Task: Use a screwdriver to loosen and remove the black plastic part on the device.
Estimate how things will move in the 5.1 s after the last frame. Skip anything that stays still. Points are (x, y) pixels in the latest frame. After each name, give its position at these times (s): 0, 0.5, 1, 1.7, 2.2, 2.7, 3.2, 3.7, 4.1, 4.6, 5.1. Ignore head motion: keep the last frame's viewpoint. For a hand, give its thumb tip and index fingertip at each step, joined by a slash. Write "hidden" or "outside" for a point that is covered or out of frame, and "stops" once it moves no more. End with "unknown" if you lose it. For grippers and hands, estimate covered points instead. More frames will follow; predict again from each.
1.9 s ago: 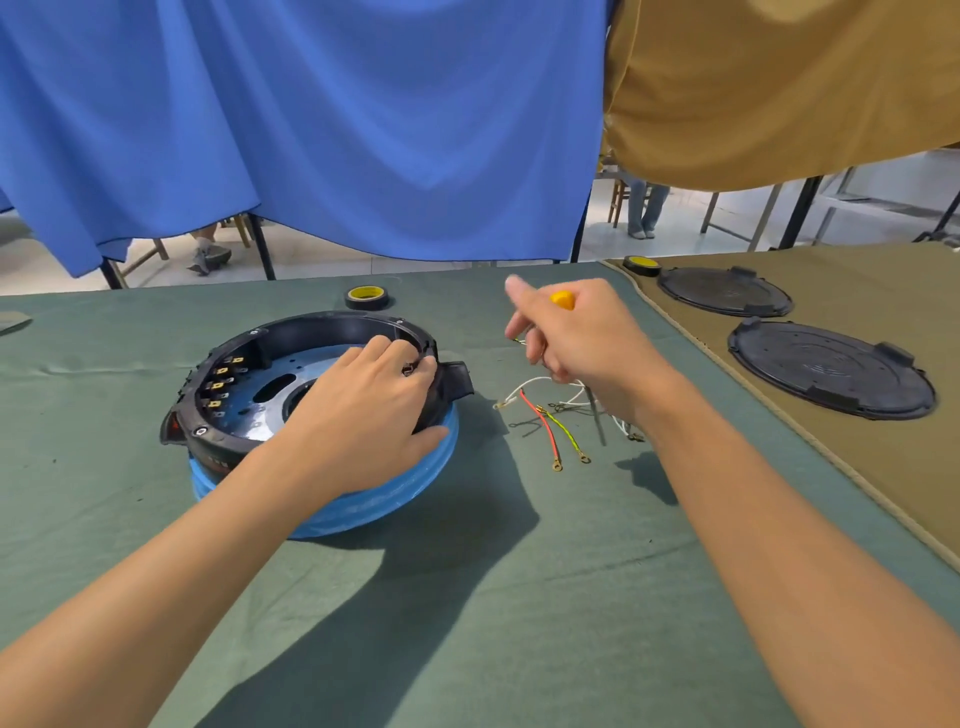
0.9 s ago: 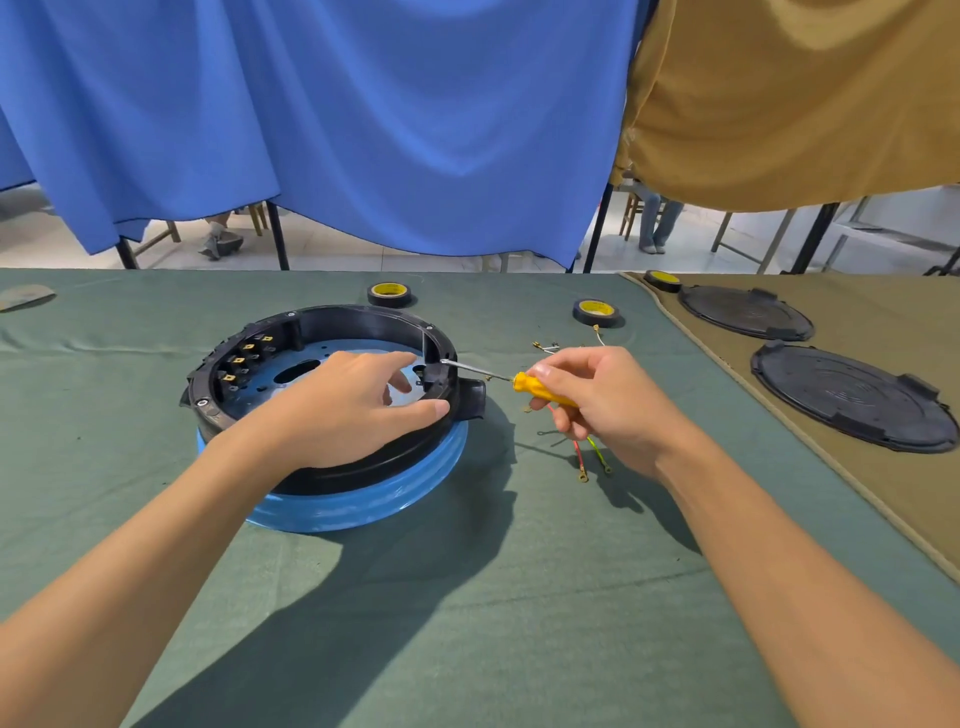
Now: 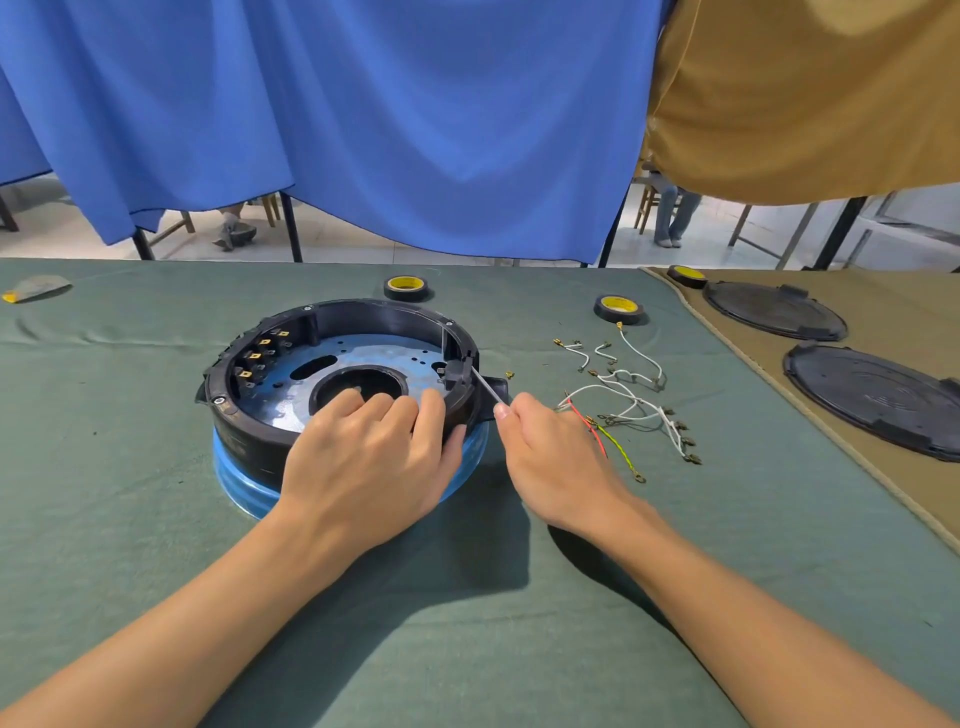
yellow-handled screwdriver: (499, 399) (499, 390) (487, 372) (508, 381) (513, 391) (549, 389) (627, 347) (636, 328) (599, 289) (539, 320) (535, 329)
black plastic power socket: (458, 372) (458, 364) (457, 343) (433, 363) (435, 360) (436, 327) (576, 358) (586, 348) (568, 318) (527, 347) (520, 352)
left hand: (446, 410)/(406, 417) (448, 410)/(406, 426) (449, 414)/(406, 426) (448, 371)/(418, 414) (450, 365)/(438, 344) (453, 342)/(443, 285) (577, 378)/(566, 296) (487, 382)/(467, 374) (470, 381)/(451, 376) stops
right hand: (498, 400)/(524, 440) (499, 394)/(513, 423) (492, 376)/(510, 411) (512, 391)/(535, 433) (508, 390)/(532, 436) (521, 369)/(545, 415) (576, 336)/(562, 344) (582, 345)/(593, 338) (557, 311)/(566, 308) (517, 347)/(525, 341) (509, 351)/(519, 349)

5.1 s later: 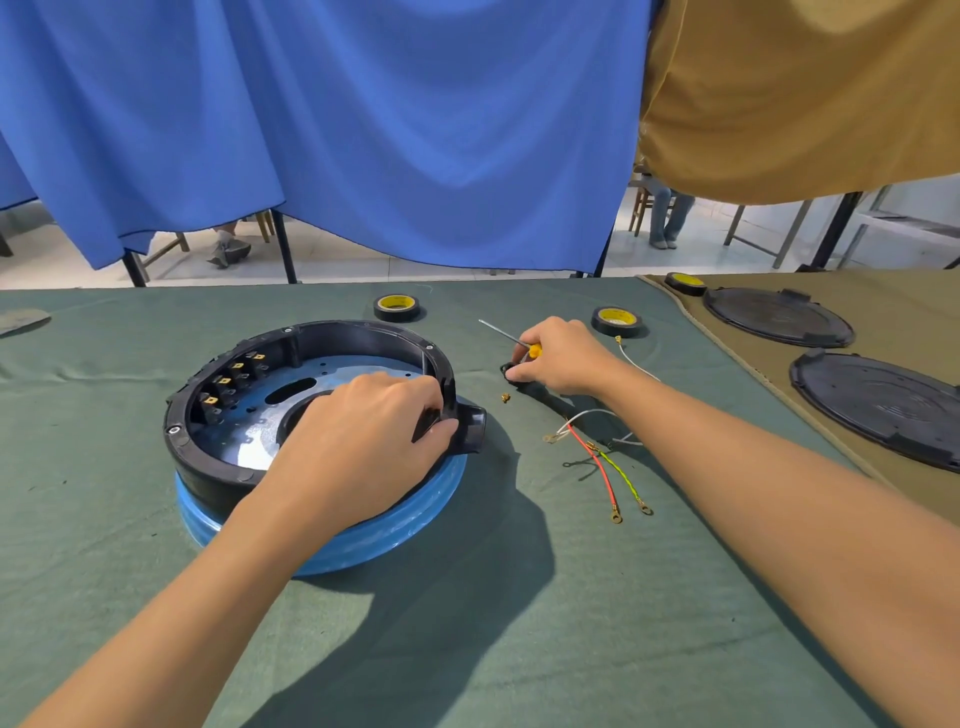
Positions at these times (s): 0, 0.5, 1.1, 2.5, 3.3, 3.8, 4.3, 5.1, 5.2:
round black and blue cooker base: (315, 441) (311, 444) (304, 448) (313, 465) (322, 475) (348, 463) stops
yellow-handled screwdriver: (531, 348) (512, 365) (481, 419) (486, 394) (466, 394) (336, 448) (301, 446) (340, 436) (336, 437)
left hand: (459, 409)/(437, 414) (451, 404)/(420, 425) (395, 462)/(326, 495) (296, 448)/(319, 484) (207, 420)/(232, 413) (219, 413)/(242, 380) (224, 415)/(248, 378) stops
right hand: (504, 372)/(514, 369) (469, 364)/(488, 394) (418, 403)/(453, 448) (455, 370)/(465, 405) (442, 414)/(443, 415) (331, 443)/(381, 465) (310, 445)/(283, 451) (305, 437)/(308, 457) (301, 439)/(309, 463)

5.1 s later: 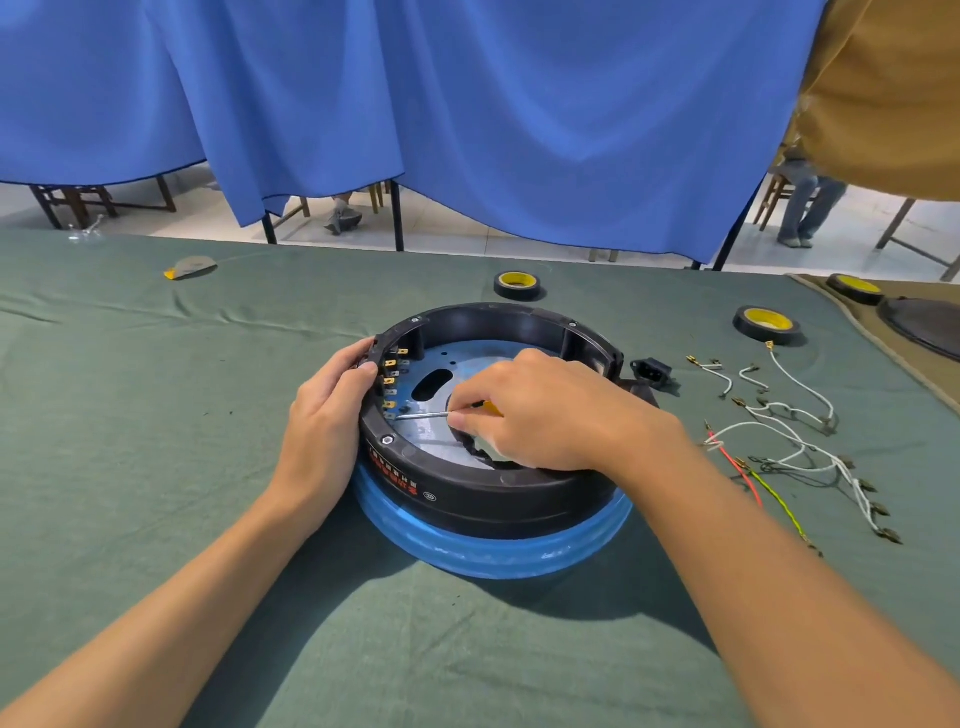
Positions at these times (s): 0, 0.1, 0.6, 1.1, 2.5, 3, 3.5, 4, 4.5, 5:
round black and blue cooker base: (492, 438) (492, 438) (492, 438) (494, 439) (483, 413) (489, 416) (491, 419) stops
yellow-handled screwdriver: (477, 410) (474, 410) (447, 419) (434, 419) (630, 363) (501, 515) (505, 530) (504, 508) (495, 517) (474, 518)
left hand: (373, 368)/(397, 338) (372, 366)/(398, 340) (369, 367)/(396, 340) (370, 366)/(399, 341) (369, 385)/(361, 347) (378, 392)/(393, 365) (378, 393)/(408, 365) stops
right hand: (446, 405)/(443, 426) (442, 407)/(444, 432) (439, 416)/(457, 438) (427, 419)/(454, 437) (614, 343)/(609, 360) (484, 518)/(489, 493) (486, 535)/(501, 532) (491, 511)/(509, 517) (474, 513)/(502, 547) (455, 522)/(485, 568)

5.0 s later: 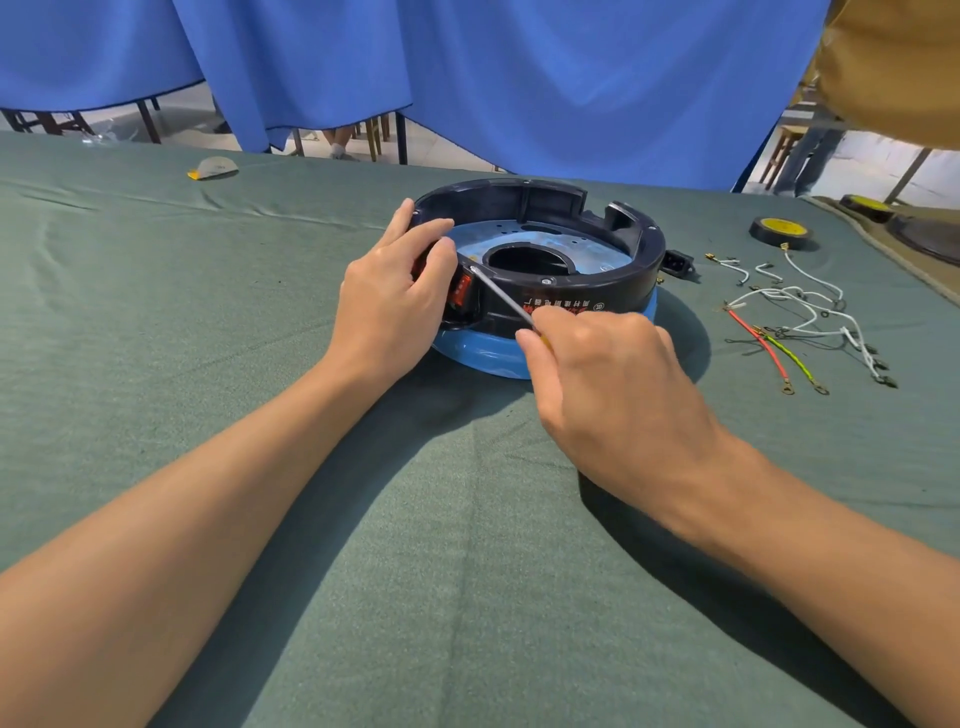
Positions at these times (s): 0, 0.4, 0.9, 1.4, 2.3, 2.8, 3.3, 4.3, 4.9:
yellow-handled screwdriver: (534, 326) (535, 335) (554, 340) (559, 343) (536, 338) (604, 275) (547, 236) (560, 222) (548, 221)
left hand: (442, 237)/(457, 216) (443, 239)/(456, 219) (444, 244)/(463, 220) (444, 236)/(453, 210) (447, 239)/(454, 215) (454, 238)/(473, 231) (450, 235)/(467, 223) (439, 238)/(463, 224) (441, 232)/(464, 213)
right hand: (516, 333)/(544, 368) (527, 335)/(528, 374) (535, 329)/(547, 371) (533, 334)/(550, 378) (519, 332)/(534, 377) (567, 262)/(587, 295) (545, 220)/(525, 243) (542, 207)/(568, 243) (514, 204)/(534, 251)

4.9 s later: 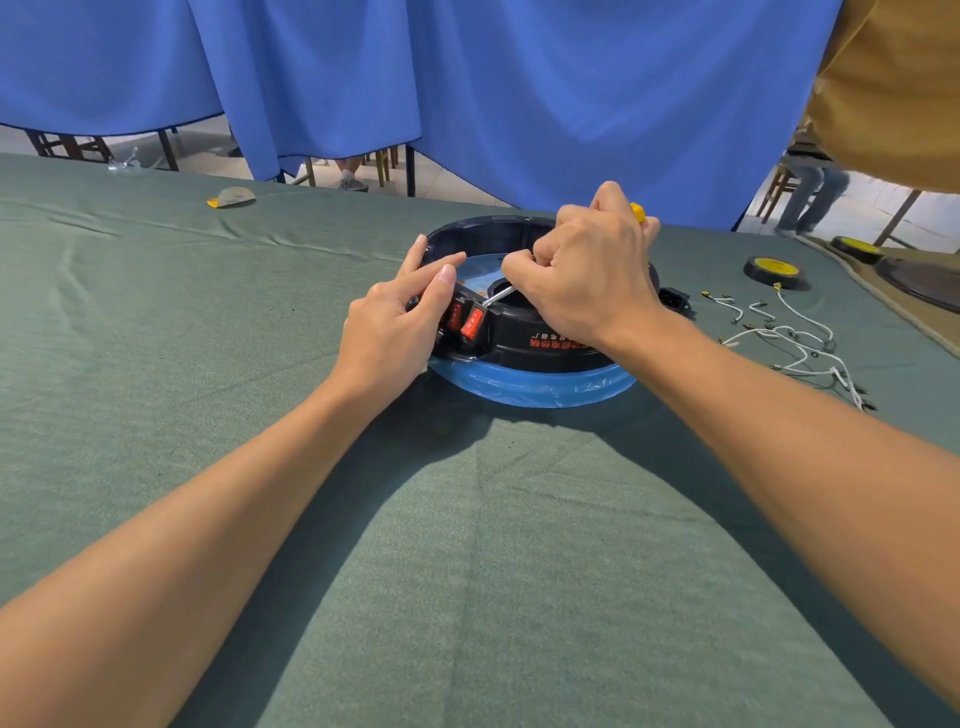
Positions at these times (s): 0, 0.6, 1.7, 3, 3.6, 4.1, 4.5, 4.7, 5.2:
round black and blue cooker base: (534, 311) (525, 310) (541, 310) (566, 298) stops
yellow-handled screwdriver: (552, 263) (612, 264) (547, 394) (620, 363) (609, 347) (676, 317) (747, 343) (744, 353) (728, 312)
red and black rocker switch: (474, 324) (474, 324) (474, 324) (479, 330) (527, 314) (639, 350) (722, 379) (727, 387) (740, 384)
left hand: (451, 271)/(473, 252) (447, 268)/(464, 249) (441, 280)/(463, 265) (472, 305)/(450, 315) (515, 312)/(482, 331) (604, 351)/(586, 366) (536, 331)/(533, 316) (521, 324)/(516, 309) (496, 299)/(473, 245)
right hand: (520, 246)/(538, 290) (540, 227)/(582, 282) (526, 402)/(562, 419) (607, 381)/(585, 383) (587, 353)/(580, 359) (622, 341)/(654, 341) (705, 359)/(726, 368) (704, 367)/(728, 375) (693, 304)/(705, 332)

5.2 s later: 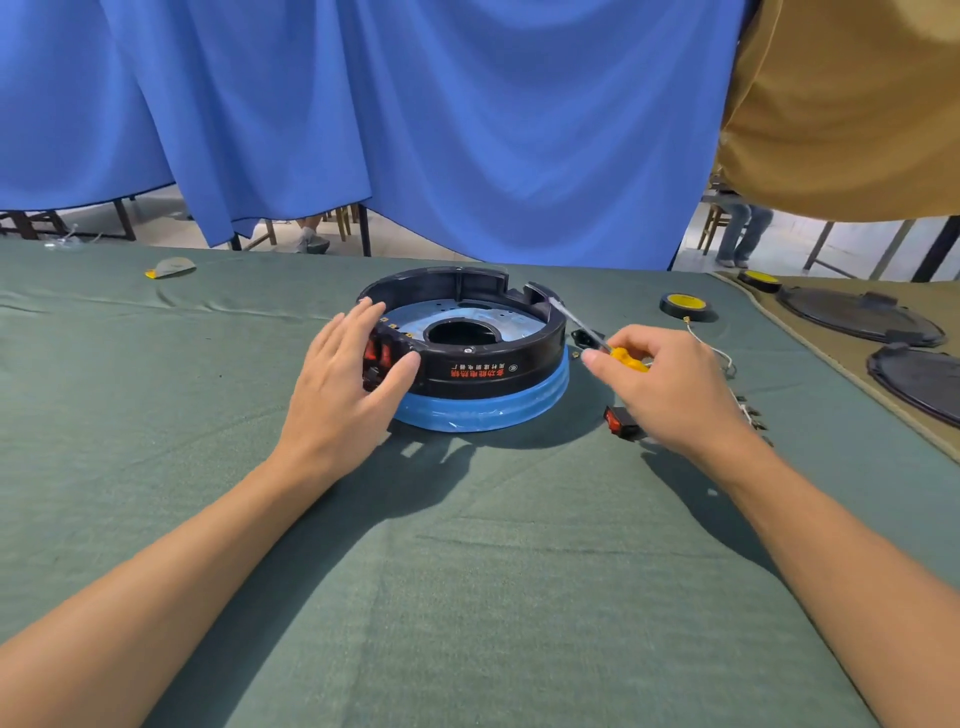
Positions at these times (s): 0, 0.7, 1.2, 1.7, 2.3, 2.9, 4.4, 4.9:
round black and blue cooker base: (463, 347) (445, 359) (427, 375) (432, 421) (452, 430) stops
yellow-handled screwdriver: (615, 353) (513, 379) (525, 375) (418, 435) (439, 389) (423, 387) stops
left hand: (408, 355)/(385, 306) (377, 328)/(365, 315) (339, 345)/(345, 324) (330, 355)/(348, 327) (339, 343)/(362, 326) (336, 342)/(366, 329) stops
right hand: (584, 347)/(598, 371) (456, 406)/(495, 363) (480, 366)/(500, 370) (361, 442)/(444, 457) (412, 387)/(416, 410) (397, 384)/(402, 404) (400, 383)/(435, 414) (422, 381)/(425, 406)

